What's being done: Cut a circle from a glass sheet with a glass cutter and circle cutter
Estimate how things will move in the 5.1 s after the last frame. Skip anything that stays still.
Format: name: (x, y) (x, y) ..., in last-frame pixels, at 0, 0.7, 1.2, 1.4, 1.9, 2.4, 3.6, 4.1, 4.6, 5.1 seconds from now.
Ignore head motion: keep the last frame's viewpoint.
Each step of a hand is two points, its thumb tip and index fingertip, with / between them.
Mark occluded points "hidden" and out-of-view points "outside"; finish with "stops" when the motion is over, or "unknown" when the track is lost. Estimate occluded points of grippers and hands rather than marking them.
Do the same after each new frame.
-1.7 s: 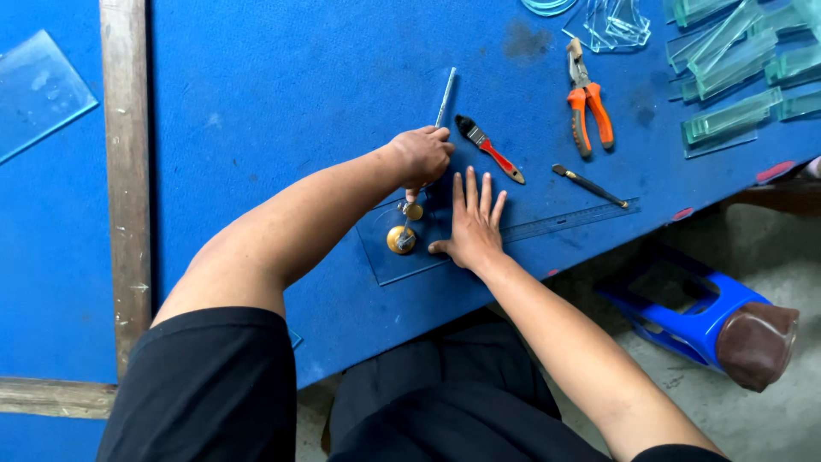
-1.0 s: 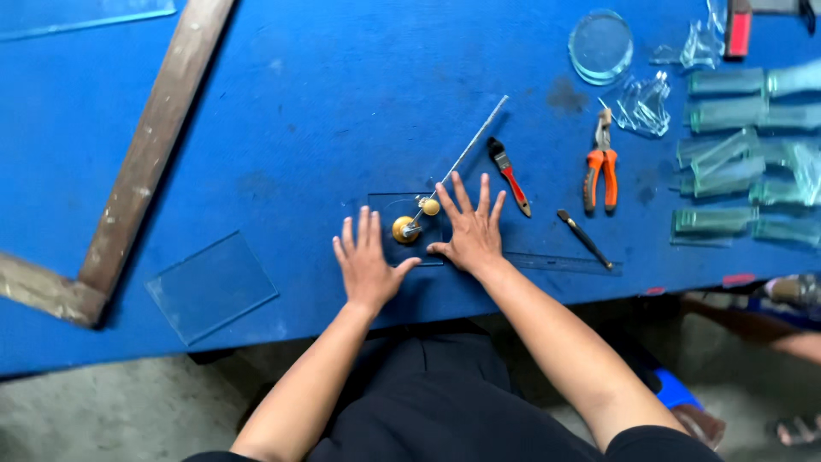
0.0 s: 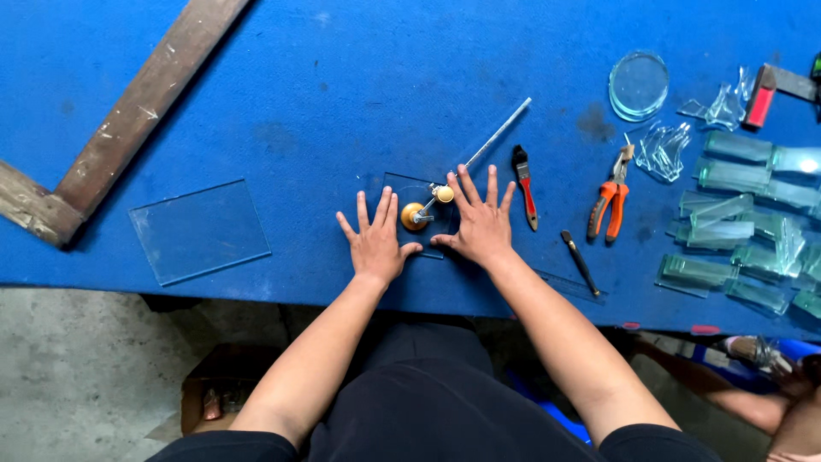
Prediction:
left hand: (421, 249)/(394, 195) (418, 246)/(392, 188) (416, 249)/(389, 186) (409, 249)/(397, 199) (413, 232)/(412, 210) (412, 234)/(412, 210) (426, 224)/(423, 211) stops
right hand: (432, 246)/(450, 175) (496, 222)/(534, 196) (507, 220)/(556, 198) (477, 228)/(487, 210) (418, 216)/(427, 214) (418, 215)/(424, 212) (418, 260)/(425, 246) (422, 267)/(426, 246) stops

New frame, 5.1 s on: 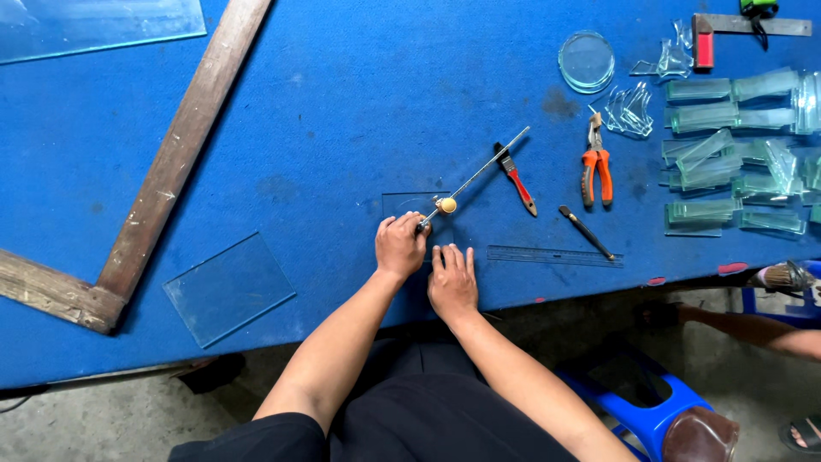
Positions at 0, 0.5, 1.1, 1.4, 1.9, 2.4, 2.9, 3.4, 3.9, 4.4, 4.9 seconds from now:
circle cutter with yellow suction base and metal rod: (453, 198) (453, 197) (453, 199) (452, 202) (450, 192) (383, 158) (318, 166) stops
left hand: (428, 228)/(424, 220) (428, 228)/(425, 219) (427, 229)/(424, 220) (423, 231)/(422, 224) (423, 221)/(417, 218) (357, 193)/(352, 200) (295, 199)/(294, 193) (301, 207)/(272, 188) (397, 254)/(395, 228) (400, 246)/(386, 215) (405, 223)/(399, 197)
right hand: (436, 272)/(435, 249) (435, 272)/(435, 249) (435, 272)/(434, 248) (434, 276)/(434, 250) (436, 276)/(434, 249) (435, 276)/(434, 247) (435, 275)/(435, 246) (436, 275)/(434, 248) (433, 265)/(438, 241) (421, 232)/(439, 216) (504, 221)/(490, 228)

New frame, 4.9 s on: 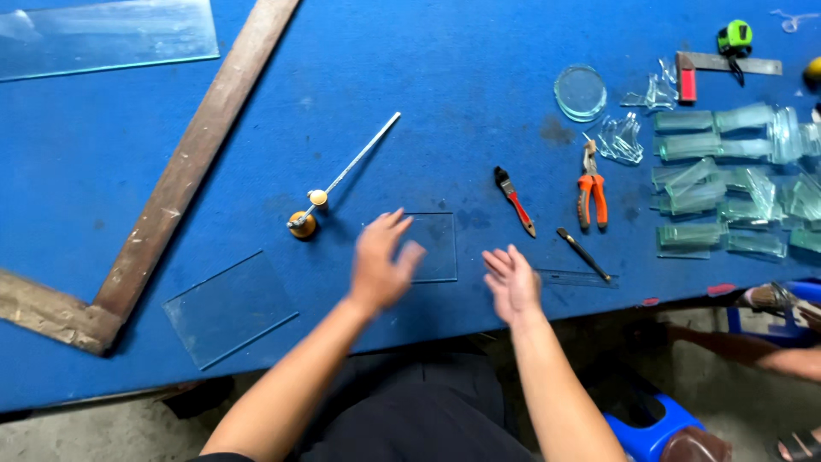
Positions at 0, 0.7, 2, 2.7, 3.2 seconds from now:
small square glass sheet: (423, 248) (423, 248) (436, 308) stops
black pen-style glass cutter: (584, 254) (584, 254) (584, 254) (582, 248) (542, 341)
left hand: (418, 247)/(412, 222) (399, 218)/(388, 203) (417, 333)/(386, 307) (401, 352)/(397, 352) (409, 353)/(408, 350)
right hand: (511, 245)/(495, 252) (466, 253)/(472, 239) (466, 331)/(474, 311) (584, 263)/(591, 252) (554, 329)/(544, 326)

